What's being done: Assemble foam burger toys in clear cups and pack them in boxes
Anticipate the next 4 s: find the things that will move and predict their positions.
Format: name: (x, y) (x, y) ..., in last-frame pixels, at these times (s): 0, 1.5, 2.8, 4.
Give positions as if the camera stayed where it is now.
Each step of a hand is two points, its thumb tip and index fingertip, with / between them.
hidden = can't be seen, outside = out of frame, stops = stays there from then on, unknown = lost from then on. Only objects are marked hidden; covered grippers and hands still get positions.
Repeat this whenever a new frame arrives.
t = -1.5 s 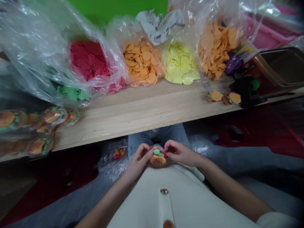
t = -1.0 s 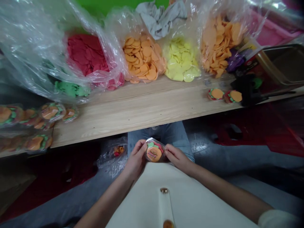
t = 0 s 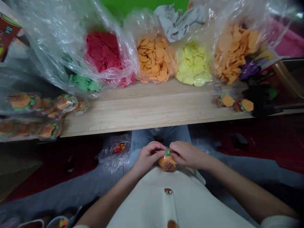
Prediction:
foam toy burger: (167, 162) (171, 169) hidden (138, 116)
clear plastic clamshell cup: (167, 160) (171, 168) hidden (147, 115)
left hand: (166, 153)/(166, 151) (172, 166)/(174, 164) unknown
right hand: (173, 155)/(176, 157) (176, 167)/(177, 167) unknown

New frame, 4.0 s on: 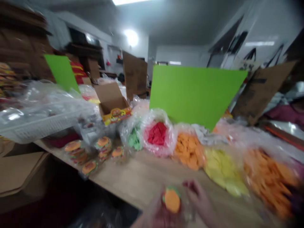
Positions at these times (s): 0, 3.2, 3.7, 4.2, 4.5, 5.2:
foam toy burger: (172, 200) hidden hidden (169, 200) (201, 217) (210, 215)
clear plastic clamshell cup: hidden hidden (96, 131) (104, 124) (163, 189) (179, 196)
left hand: (166, 184)/(175, 187) (75, 108)/(73, 109) (94, 134)/(96, 134) (103, 127)/(102, 124) (164, 210)/(166, 202) (180, 195)/(179, 193)

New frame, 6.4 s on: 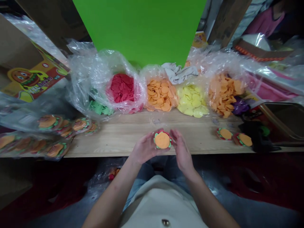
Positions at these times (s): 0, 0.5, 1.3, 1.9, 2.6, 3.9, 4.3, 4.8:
foam toy burger: (162, 140) (160, 141) (158, 162) (158, 168) (163, 195) (151, 187) (157, 191) (152, 197)
clear plastic clamshell cup: (160, 134) (158, 135) (158, 157) (157, 167) (163, 193) (151, 186) (157, 189) (152, 195)
left hand: (154, 134)/(162, 130) (161, 146)/(160, 131) (150, 146)/(162, 151) (155, 161)/(159, 155) (156, 182)/(158, 182) (148, 171)/(148, 175) (148, 179)/(150, 178) (144, 184)/(145, 187)
right hand: (178, 139)/(173, 131) (171, 140)/(170, 133) (176, 147)/(169, 137) (166, 160)/(165, 158) (175, 189)/(178, 192) (162, 184)/(164, 190) (164, 177)/(166, 182) (160, 185)/(162, 190)

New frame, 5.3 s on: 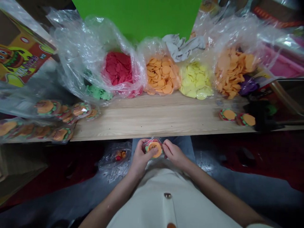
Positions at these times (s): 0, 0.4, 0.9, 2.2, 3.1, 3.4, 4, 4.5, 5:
foam toy burger: (154, 149) (156, 140) (156, 134) (160, 165) (171, 159) (168, 164) (163, 160) (163, 143) (164, 129)
clear plastic clamshell cup: (154, 148) (156, 140) (156, 134) (160, 163) (170, 158) (167, 163) (163, 158) (163, 143) (164, 129)
left hand: (157, 149)/(150, 142) (158, 139)/(150, 134) (159, 135)/(151, 130) (152, 156)/(153, 157) (165, 148)/(166, 150) (161, 158)/(161, 156) (154, 154)/(154, 155) (154, 138)/(153, 139) (160, 133)/(154, 126)
right hand: (163, 146)/(164, 151) (165, 140)/(163, 144) (160, 146)/(161, 146) (167, 157)/(171, 162) (176, 151)/(179, 154) (175, 156)/(176, 161) (171, 159)/(171, 161) (173, 143)/(172, 147) (173, 130)/(172, 133)

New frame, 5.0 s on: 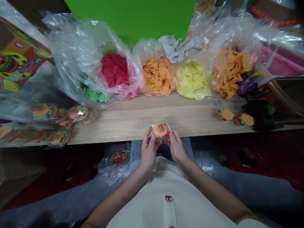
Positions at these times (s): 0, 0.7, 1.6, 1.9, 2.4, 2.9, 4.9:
foam toy burger: (161, 131) (159, 163) (171, 175) (171, 166) (165, 169) (167, 178) (179, 118)
clear plastic clamshell cup: (161, 132) (159, 163) (171, 173) (171, 165) (165, 168) (167, 176) (179, 118)
left hand: (156, 136)/(151, 128) (156, 156)/(161, 152) (167, 167)/(167, 164) (163, 160)/(163, 158) (161, 161)/(163, 159) (167, 170)/(167, 169) (176, 113)/(177, 112)
right hand: (170, 132)/(169, 136) (164, 150)/(166, 152) (175, 166)/(179, 171) (177, 159)/(180, 166) (175, 168)/(176, 172) (169, 176)/(174, 176) (260, 127)/(252, 129)

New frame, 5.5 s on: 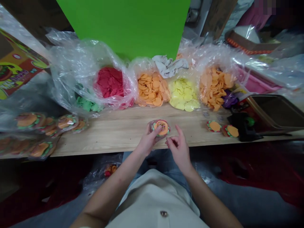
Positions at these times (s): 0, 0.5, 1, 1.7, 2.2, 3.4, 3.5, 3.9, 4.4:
foam toy burger: (161, 128) (151, 125) (96, 144) hidden hidden (70, 142) stops
clear plastic clamshell cup: (161, 128) (151, 125) (96, 144) hidden hidden (71, 143) stops
foam toy burger in clear cup: (214, 126) (214, 126) (214, 126) (214, 126) (214, 126) (176, 127) (175, 127) (163, 168) (155, 177)
left hand: (161, 127)/(160, 122) (151, 126)/(148, 120) (80, 143)/(87, 142) unknown
right hand: (169, 139)/(176, 126) (161, 140)/(160, 141) (119, 171)/(115, 162) (153, 145)/(151, 147) unknown

